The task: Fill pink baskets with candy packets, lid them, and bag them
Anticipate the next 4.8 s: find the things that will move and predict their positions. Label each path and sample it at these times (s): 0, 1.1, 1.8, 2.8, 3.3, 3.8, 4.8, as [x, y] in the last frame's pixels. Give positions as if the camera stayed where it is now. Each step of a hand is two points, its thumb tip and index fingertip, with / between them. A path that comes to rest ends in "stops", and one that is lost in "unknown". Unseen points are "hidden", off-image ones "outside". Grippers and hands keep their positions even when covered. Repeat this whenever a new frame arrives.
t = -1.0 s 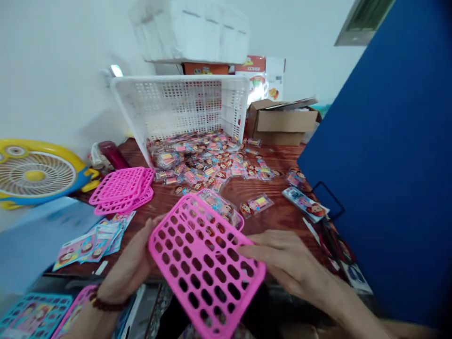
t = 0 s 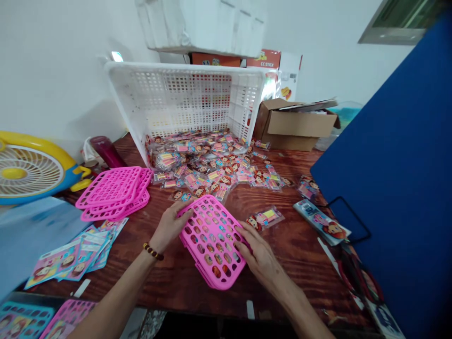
pink perforated lid: [214, 240] [212, 240] [211, 241] [208, 252] [208, 253] [211, 248] [203, 227]
pink basket filled with candy packets: [213, 246] [211, 245] [210, 245] [208, 255] [208, 256] [211, 252] [205, 234]
left hand: [194, 209]/[196, 201] [193, 211]/[199, 202] [192, 215]/[203, 206] [210, 236]/[217, 217] [212, 238]/[219, 219] [213, 239]/[220, 218] [213, 218]/[213, 201]
right hand: [238, 242]/[233, 227] [223, 252]/[229, 225] [217, 247]/[219, 220] [230, 252]/[227, 234] [229, 251]/[229, 236] [230, 250]/[228, 235] [222, 212]/[214, 207]

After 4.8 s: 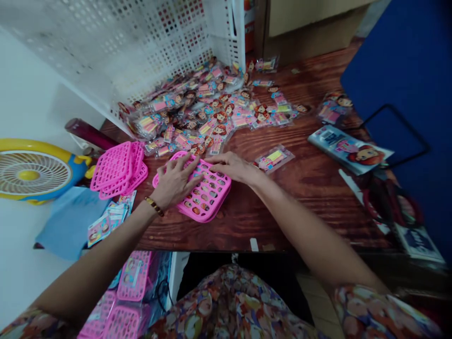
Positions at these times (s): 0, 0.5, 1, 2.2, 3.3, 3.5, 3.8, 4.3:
pink perforated lid: [194, 186] [187, 189] [184, 188] [181, 184] [186, 212] [188, 211] [187, 212] [184, 211]
pink basket filled with candy packets: [196, 192] [183, 195] [177, 201] [175, 189] [194, 213] [195, 212] [192, 211] [187, 214]
left hand: [202, 175]/[200, 158] [202, 181]/[201, 159] [199, 194]/[192, 164] [200, 211]/[191, 170] [189, 215]/[197, 187] [189, 218]/[196, 187] [190, 218]/[199, 187] [185, 198]/[182, 172]
right hand: [212, 167]/[201, 163] [208, 177]/[203, 178] [206, 207]/[197, 200] [212, 205]/[196, 203] [224, 217]/[213, 206] [209, 203]/[211, 186] [203, 202]/[202, 186] [191, 165]/[191, 160]

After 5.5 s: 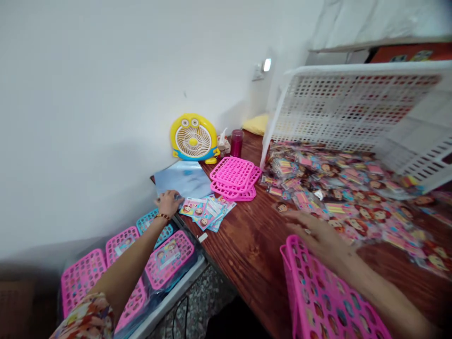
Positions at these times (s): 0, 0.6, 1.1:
clear plastic bag: hidden [181, 183] [194, 181]
left hand: [183, 197]/[180, 196] [179, 185]/[176, 185] [192, 185]/[193, 190]
right hand: [291, 223]/[283, 218] [201, 227]/[198, 218] [201, 183]/[203, 186]

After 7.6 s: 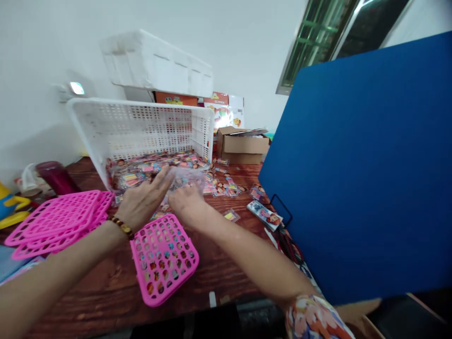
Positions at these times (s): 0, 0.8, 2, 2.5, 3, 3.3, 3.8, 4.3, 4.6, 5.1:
pink perforated lid: [165, 256] [165, 256] [165, 256] [168, 258] [170, 273] [186, 288] [188, 297] [190, 306] [188, 313] [186, 306]
pink basket filled with candy packets: [165, 263] [165, 263] [165, 263] [167, 260] [169, 274] [185, 290] [188, 299] [190, 307] [188, 315] [185, 308]
clear plastic bag: [182, 182] [143, 193] [151, 214] [152, 214] [169, 217] [181, 227] [185, 232] [186, 234] [185, 237] [184, 239]
left hand: [154, 193]/[173, 175] [135, 205]/[147, 191] [128, 243]/[124, 240] [138, 246]/[142, 241] [152, 251]/[154, 253] [168, 263]/[167, 263] [170, 268]/[167, 268] [170, 275]/[170, 274] [164, 286]/[169, 277] [153, 274]/[157, 278]
right hand: [170, 200]/[171, 200] [175, 195]/[172, 197] [183, 220]/[185, 224] [177, 228]/[179, 232] [194, 241]/[196, 245] [204, 257]/[205, 259] [208, 265]/[206, 268] [208, 268]/[204, 273] [210, 269]/[210, 274] [213, 258]/[209, 264]

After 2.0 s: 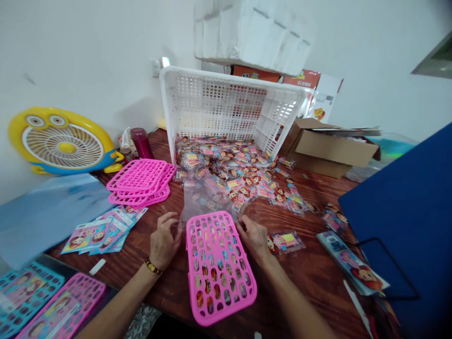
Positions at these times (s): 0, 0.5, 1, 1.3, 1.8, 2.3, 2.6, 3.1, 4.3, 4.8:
pink perforated lid: [219, 264] [219, 265] [227, 298] [238, 323] [240, 338] outside outside outside outside outside
pink basket filled with candy packets: [219, 269] [219, 270] [228, 304] [240, 330] outside outside outside outside outside outside
clear plastic bag: [206, 202] [206, 202] [226, 216] [235, 232] [238, 240] [240, 243] [237, 245] [239, 250] [239, 274] [246, 336]
left hand: [182, 226]/[179, 221] [189, 231]/[193, 226] [206, 252]/[206, 252] [219, 273]/[216, 269] [220, 280]/[215, 274] [221, 292]/[219, 288] [211, 297]/[214, 284] [203, 279]/[205, 283] [206, 325]/[208, 321] outside
right hand: [236, 222]/[237, 226] [228, 229]/[229, 233] [250, 258]/[251, 264] [258, 284]/[257, 285] [262, 297]/[258, 298] [263, 304]/[256, 306] [265, 306]/[263, 311] [276, 300]/[268, 303] unknown

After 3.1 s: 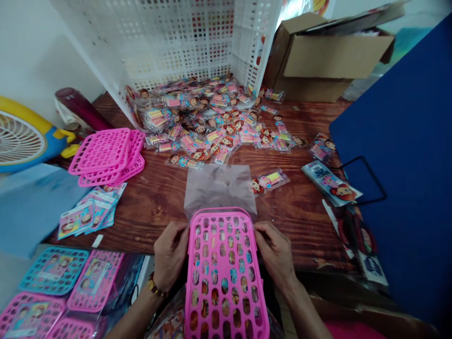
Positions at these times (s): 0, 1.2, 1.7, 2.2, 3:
pink perforated lid: [224, 276] [223, 275] [229, 285] [237, 267] [247, 244]
pink basket filled with candy packets: [224, 282] [223, 281] [228, 291] [236, 273] [246, 251]
clear plastic bag: [220, 200] [226, 217] [231, 259] [239, 260] [248, 248]
left hand: [188, 230]/[192, 232] [198, 259]/[204, 254] [208, 326]/[210, 277] outside/[217, 279] [224, 286]/[223, 267]

